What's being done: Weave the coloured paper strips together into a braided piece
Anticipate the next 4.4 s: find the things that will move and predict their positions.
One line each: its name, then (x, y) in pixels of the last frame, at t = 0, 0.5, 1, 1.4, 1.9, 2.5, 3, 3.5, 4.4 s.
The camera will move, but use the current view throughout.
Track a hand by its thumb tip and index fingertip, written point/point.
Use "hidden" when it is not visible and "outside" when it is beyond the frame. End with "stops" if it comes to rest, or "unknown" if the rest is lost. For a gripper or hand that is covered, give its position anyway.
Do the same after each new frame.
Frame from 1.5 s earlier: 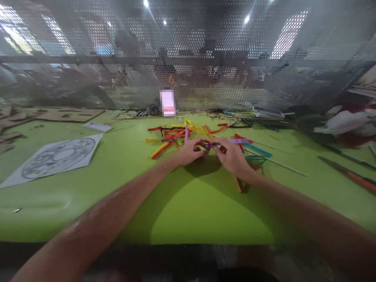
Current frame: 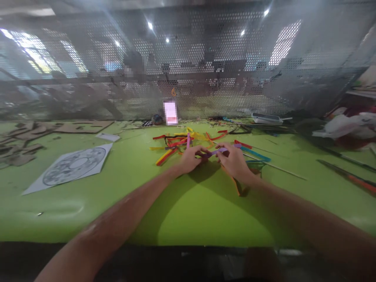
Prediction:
light purple paper strip: (214, 153) (215, 154) (214, 159) (215, 158) (215, 157) (216, 155) (213, 151) (213, 153) (204, 155)
left hand: (207, 160)/(209, 154) (210, 161)/(209, 159) (212, 167)/(215, 155) (213, 167)/(215, 161) (212, 165)/(212, 162) (211, 166)/(211, 163) (209, 159)/(209, 158) (209, 163)/(213, 159) (205, 160)/(207, 157)
right hand: (218, 152)/(215, 149) (219, 152)/(217, 150) (221, 152)/(220, 149) (224, 151)/(222, 147) (224, 148)/(225, 146) (220, 150)/(221, 149) (216, 150)/(211, 146) (217, 154)/(210, 156) (212, 160)/(202, 152)

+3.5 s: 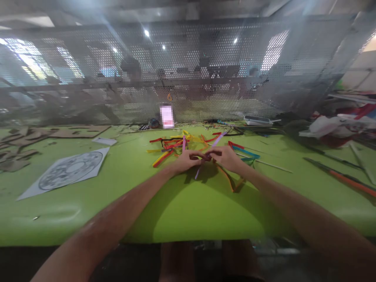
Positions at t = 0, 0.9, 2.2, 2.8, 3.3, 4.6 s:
light purple paper strip: (207, 154) (198, 156) stops
left hand: (203, 163)/(207, 160) (200, 161)/(202, 158) (199, 160)/(199, 155) stops
right hand: (211, 155)/(204, 157) (206, 161)/(197, 153) (205, 161)/(198, 153) stops

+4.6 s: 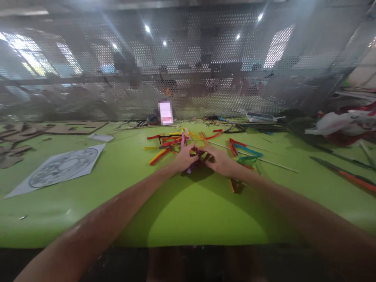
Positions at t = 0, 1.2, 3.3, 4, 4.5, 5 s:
light purple paper strip: (196, 154) (198, 155) (198, 154) (203, 151) stops

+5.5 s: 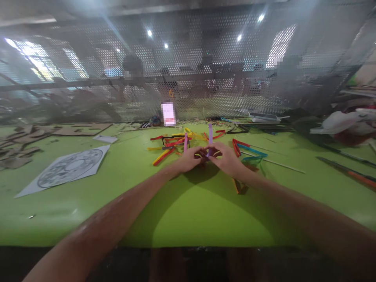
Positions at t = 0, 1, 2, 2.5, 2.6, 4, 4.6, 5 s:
light purple paper strip: (210, 149) (208, 150) (206, 155) (207, 157) (207, 157) (207, 153) (209, 151) (209, 150)
right hand: (210, 157)/(204, 150) (208, 155)/(206, 149) (204, 157)/(210, 160) (205, 159)/(207, 160) (205, 159)/(207, 161) (204, 153)/(208, 157) (208, 149)/(210, 150) (211, 151)/(210, 149)

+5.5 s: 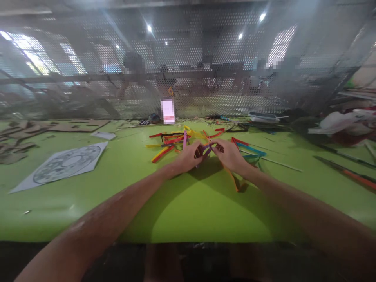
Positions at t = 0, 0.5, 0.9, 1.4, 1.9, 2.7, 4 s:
light purple paper strip: (209, 147) (208, 148) (206, 148) (215, 138) (216, 137) (217, 134) (210, 136)
left hand: (205, 157)/(203, 153) (205, 158)/(205, 154) (205, 157)/(203, 157) (201, 156)/(201, 156) (202, 154)/(201, 156) (194, 150)/(195, 149) (182, 138)/(186, 137)
right hand: (214, 148)/(209, 144) (214, 151)/(208, 146) (209, 151)/(206, 150) (219, 141)/(217, 141) (225, 134)/(220, 135) (233, 135)/(231, 132) (229, 139)/(226, 138)

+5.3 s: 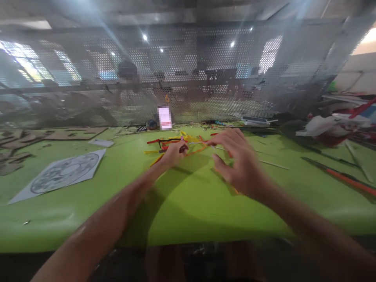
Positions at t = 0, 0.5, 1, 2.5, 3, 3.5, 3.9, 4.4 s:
light purple paper strip: (203, 143) (207, 143) (207, 144) (207, 147) stops
left hand: (186, 151)/(188, 151) (186, 152)/(188, 151) (188, 151)/(190, 151) (176, 143)/(175, 145) (183, 151)/(180, 152) stops

